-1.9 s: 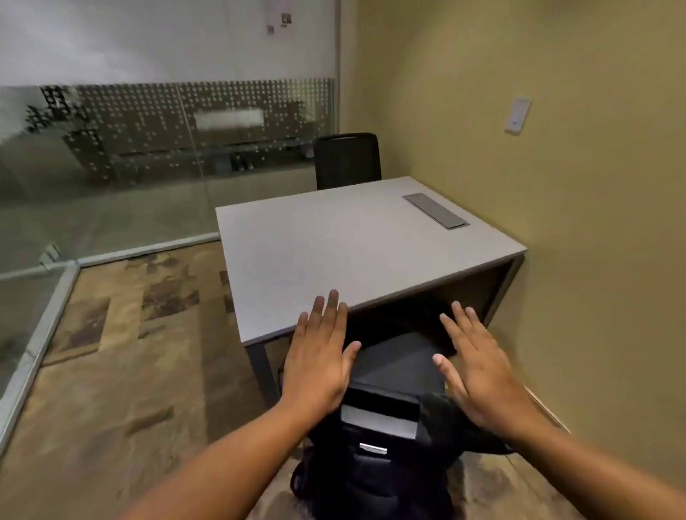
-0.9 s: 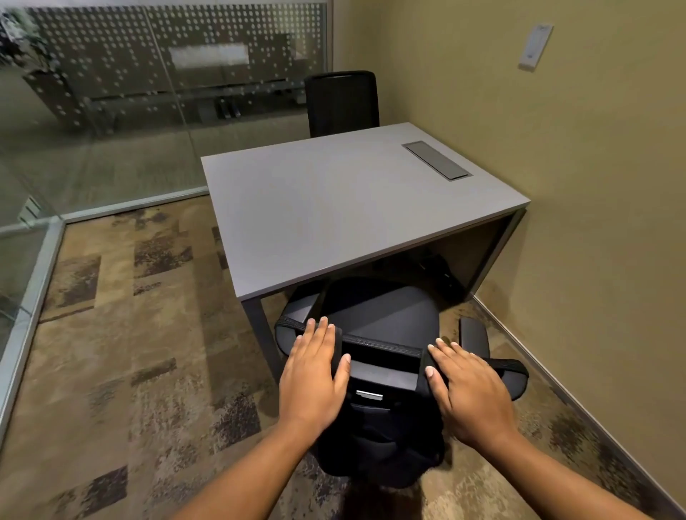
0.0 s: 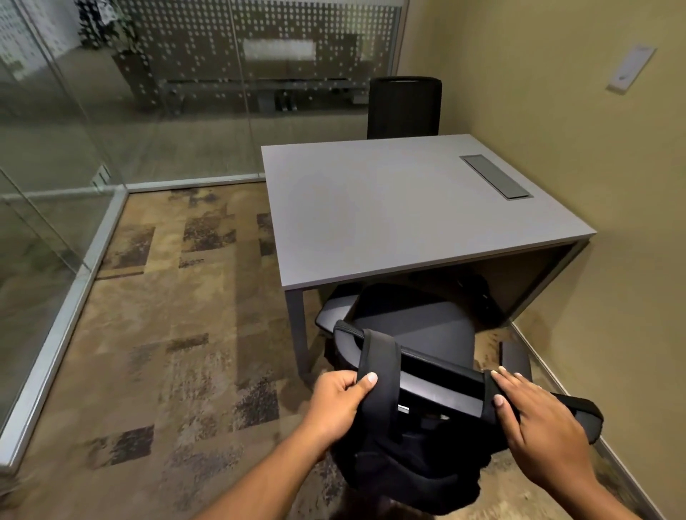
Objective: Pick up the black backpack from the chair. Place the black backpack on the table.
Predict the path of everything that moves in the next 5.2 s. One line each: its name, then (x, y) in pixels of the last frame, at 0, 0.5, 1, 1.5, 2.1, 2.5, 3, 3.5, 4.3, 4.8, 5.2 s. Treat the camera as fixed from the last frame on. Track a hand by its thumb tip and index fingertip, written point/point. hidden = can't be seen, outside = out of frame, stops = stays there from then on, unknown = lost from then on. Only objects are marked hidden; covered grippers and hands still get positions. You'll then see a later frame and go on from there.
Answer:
black backpack: (413, 459) (396, 451) (393, 460) (392, 454) (394, 458) (394, 477) (416, 470) (456, 473) outside outside outside
left hand: (374, 374)/(356, 399) (334, 370)/(329, 406) (325, 401)/(334, 416) (320, 414)/(325, 416) (313, 421)/(320, 422) (319, 431)/(327, 452) (380, 447)/(349, 474) (421, 410)/(374, 424) (615, 519)/(546, 511) outside outside/(654, 490)
right hand: (497, 393)/(493, 372) (508, 395)/(501, 372) (509, 394)/(500, 370) (509, 394)/(500, 370) (508, 395)/(500, 373) (494, 391)/(489, 371) (496, 444)/(515, 459) (568, 467)/(573, 462) outside outside outside

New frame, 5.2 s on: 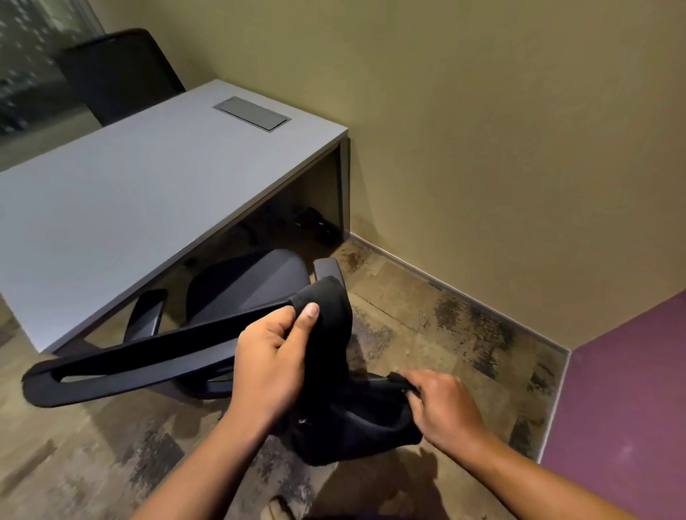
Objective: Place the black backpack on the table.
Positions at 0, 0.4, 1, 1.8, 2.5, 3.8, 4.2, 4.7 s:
black backpack: (352, 407) (418, 354) (454, 276) (381, 177) (341, 133) (301, 101) stops
left hand: (315, 305)/(295, 345) (347, 274)/(299, 242) (401, 180)/(415, 162) (354, 86)/(363, 59) (277, 26)/(286, 4) (305, 44)/(281, 39) (329, 73)/(295, 64) (296, 76)/(299, 55)
right hand: (406, 389)/(392, 378) (450, 283)/(434, 271) (484, 165)/(475, 163) (415, 56)/(401, 47) outside (305, 26)/(295, 17) (312, 38)/(296, 22) (310, 56)/(306, 50)

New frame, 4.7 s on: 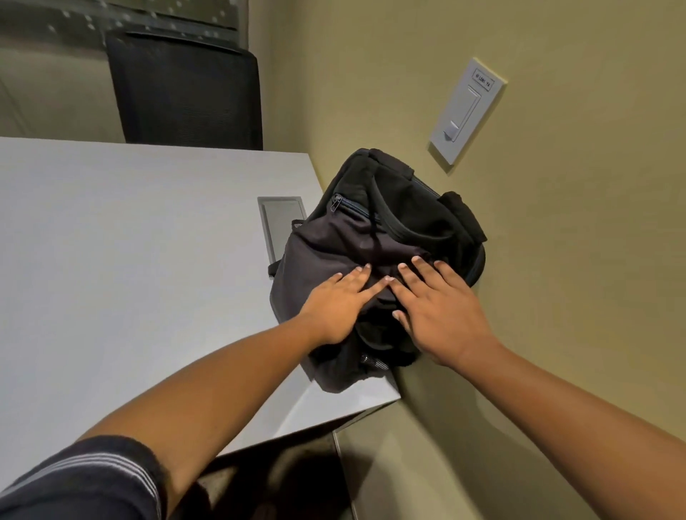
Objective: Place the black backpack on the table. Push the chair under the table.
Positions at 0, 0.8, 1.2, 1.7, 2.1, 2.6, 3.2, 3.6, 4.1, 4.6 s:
black backpack: (370, 263) (370, 257) (375, 257) (379, 257) (350, 267) stops
left hand: (357, 301)/(386, 272) (341, 314)/(332, 295) (343, 326)/(329, 301) (314, 345)/(299, 316) (292, 389)/(273, 343) outside unknown
right hand: (397, 312)/(402, 282) (360, 296)/(364, 274) (375, 311)/(373, 279) (375, 321)/(373, 295) (362, 370)/(363, 337) outside outside unknown

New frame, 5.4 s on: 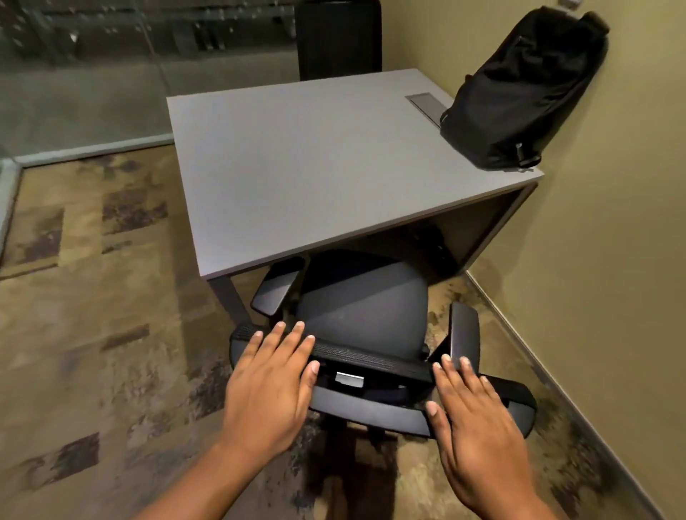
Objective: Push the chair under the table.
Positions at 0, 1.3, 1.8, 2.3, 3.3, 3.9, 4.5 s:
black office chair with armrests: (370, 354) (433, 324) (453, 309) (438, 291) (424, 278) (421, 261) (423, 237)
left hand: (312, 361)/(309, 340) (388, 349)/(370, 338) (414, 330)/(391, 322) (400, 309)/(384, 303) (412, 303)/(397, 291) (390, 274)/(378, 264) (392, 242)/(379, 237)
right hand: (431, 400)/(435, 362) (499, 341)/(481, 324) (513, 311)/(492, 296) (499, 294)/(479, 283) (500, 278)/(480, 267) (482, 257)/(465, 247) (474, 225)/(460, 221)

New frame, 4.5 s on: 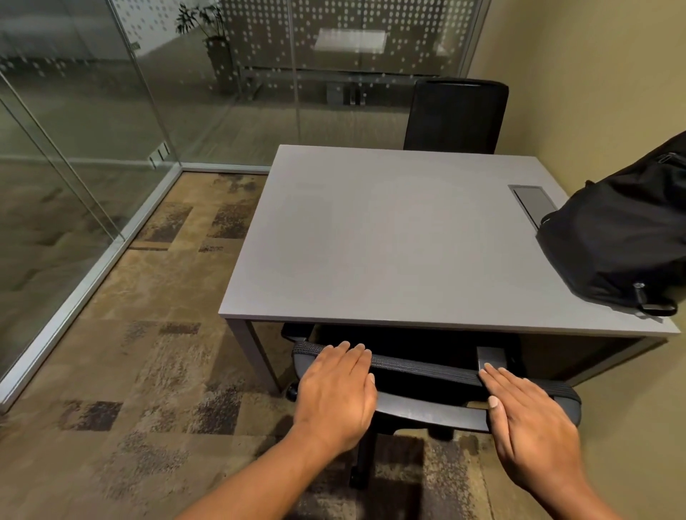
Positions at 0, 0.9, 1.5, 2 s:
black office chair with armrests: (418, 381) (467, 348) (464, 332) (469, 333)
left hand: (369, 375)/(366, 358) (410, 326)/(403, 315) (413, 312)/(402, 300) (415, 311)/(405, 293)
right hand: (491, 396)/(482, 376) (520, 337)/(507, 324) (518, 323)/(506, 311) (520, 319)/(508, 300)

